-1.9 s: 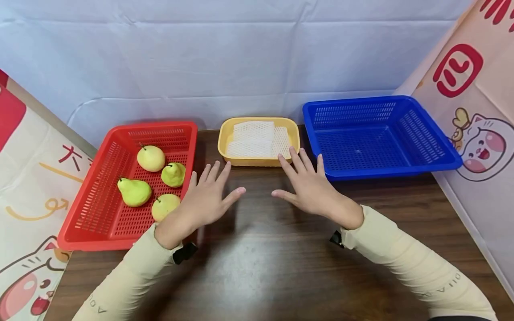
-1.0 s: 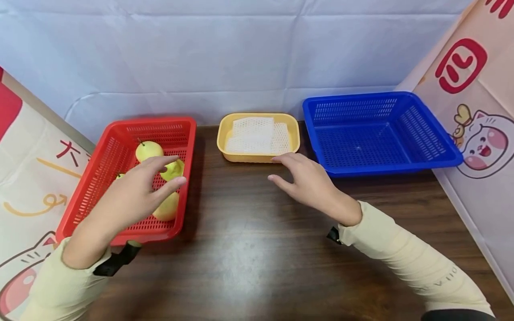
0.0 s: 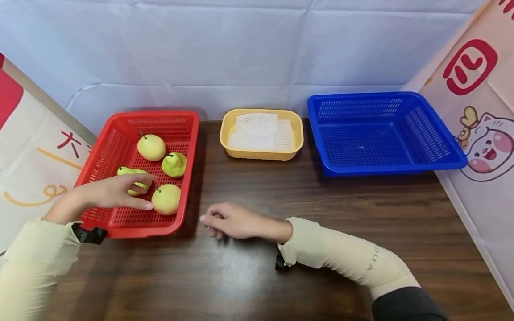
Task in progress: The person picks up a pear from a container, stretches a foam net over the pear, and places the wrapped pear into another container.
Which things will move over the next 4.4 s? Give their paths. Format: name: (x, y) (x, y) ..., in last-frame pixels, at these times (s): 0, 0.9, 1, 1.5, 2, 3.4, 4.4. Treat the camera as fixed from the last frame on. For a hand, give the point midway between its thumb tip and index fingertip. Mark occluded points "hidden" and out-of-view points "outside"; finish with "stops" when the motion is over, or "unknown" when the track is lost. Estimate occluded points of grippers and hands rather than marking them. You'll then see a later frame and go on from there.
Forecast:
round yellow pear: (166, 199) (166, 199) (166, 199) (168, 199) (167, 199) (157, 197) (147, 184)
left hand: (162, 192) (174, 197) (174, 197) (177, 198) (179, 198) (167, 196) (156, 183)
right hand: (210, 224) (181, 228) (181, 228) (181, 227) (181, 227) (181, 227) (196, 214)

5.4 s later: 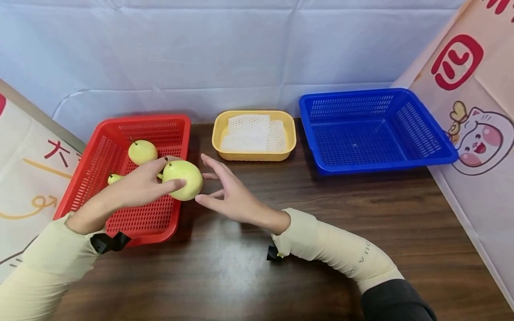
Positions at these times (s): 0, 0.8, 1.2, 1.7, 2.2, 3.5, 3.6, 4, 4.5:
round yellow pear: (182, 180) (211, 181) (223, 184) (241, 191) (256, 191) (263, 195) stops
left hand: (191, 173) (212, 182) (224, 184) (241, 191) (256, 190) (264, 194) (264, 194) (259, 189) (239, 165)
right hand: (204, 175) (219, 180) (231, 183) (250, 189) (264, 191) (270, 195) (270, 195) (270, 195) (279, 178)

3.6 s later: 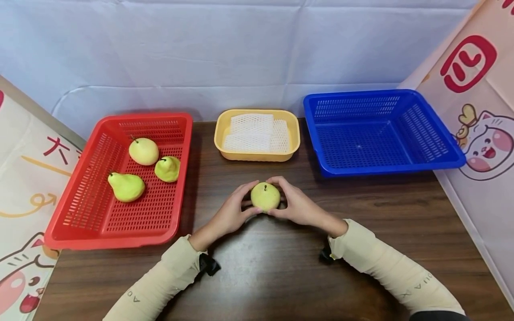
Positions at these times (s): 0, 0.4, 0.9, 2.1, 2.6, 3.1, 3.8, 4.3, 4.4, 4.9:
white foam net sleeve: (247, 142) (247, 142) (247, 142) (247, 142) (247, 142) (247, 142) (247, 139) (253, 131) (255, 130) (263, 124)
left hand: (266, 195) (261, 190) (241, 165) (232, 150) stops
right hand: (273, 197) (273, 196) (282, 179) (280, 132) (276, 140) (274, 142) (271, 131) (276, 121) (277, 120) (285, 117)

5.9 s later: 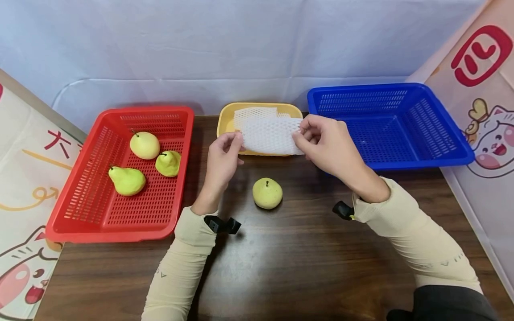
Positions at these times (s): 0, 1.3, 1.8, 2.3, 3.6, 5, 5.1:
white foam net sleeve: (271, 136) (285, 170) (278, 156) (272, 172) (268, 185) stops
left hand: (249, 135) (268, 153) (262, 151) (256, 163) (257, 176) (270, 191) (270, 191)
right hand: (302, 136) (282, 143) (286, 148) unknown

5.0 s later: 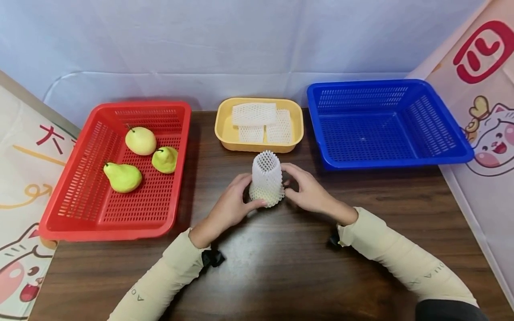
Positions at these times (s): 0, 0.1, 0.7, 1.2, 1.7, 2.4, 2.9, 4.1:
right hand: (284, 178) (281, 182) (277, 190) (280, 189) (280, 191) (279, 189) (280, 193) (278, 193)

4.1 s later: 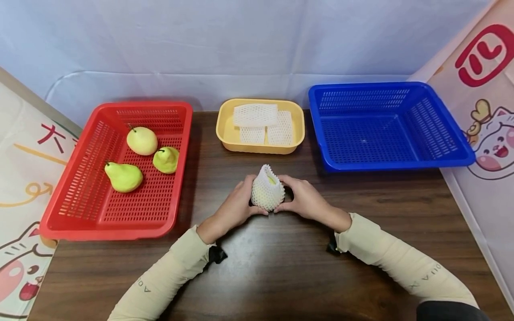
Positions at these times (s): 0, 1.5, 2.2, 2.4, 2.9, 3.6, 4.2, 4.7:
round yellow pear: (268, 193) (267, 186) (268, 181) (267, 180) (263, 175) (260, 170) (266, 168) (268, 167)
white foam net sleeve: (268, 188) (266, 180) (267, 176) (266, 175) (263, 171) (260, 168) (266, 168) (268, 167)
left hand: (270, 195) (274, 175) (276, 179) (275, 180) (272, 176) (266, 171) (259, 159) (258, 162)
right hand: (279, 194) (281, 187) (285, 190) (284, 188) (283, 187) (287, 167) (281, 169) (286, 165)

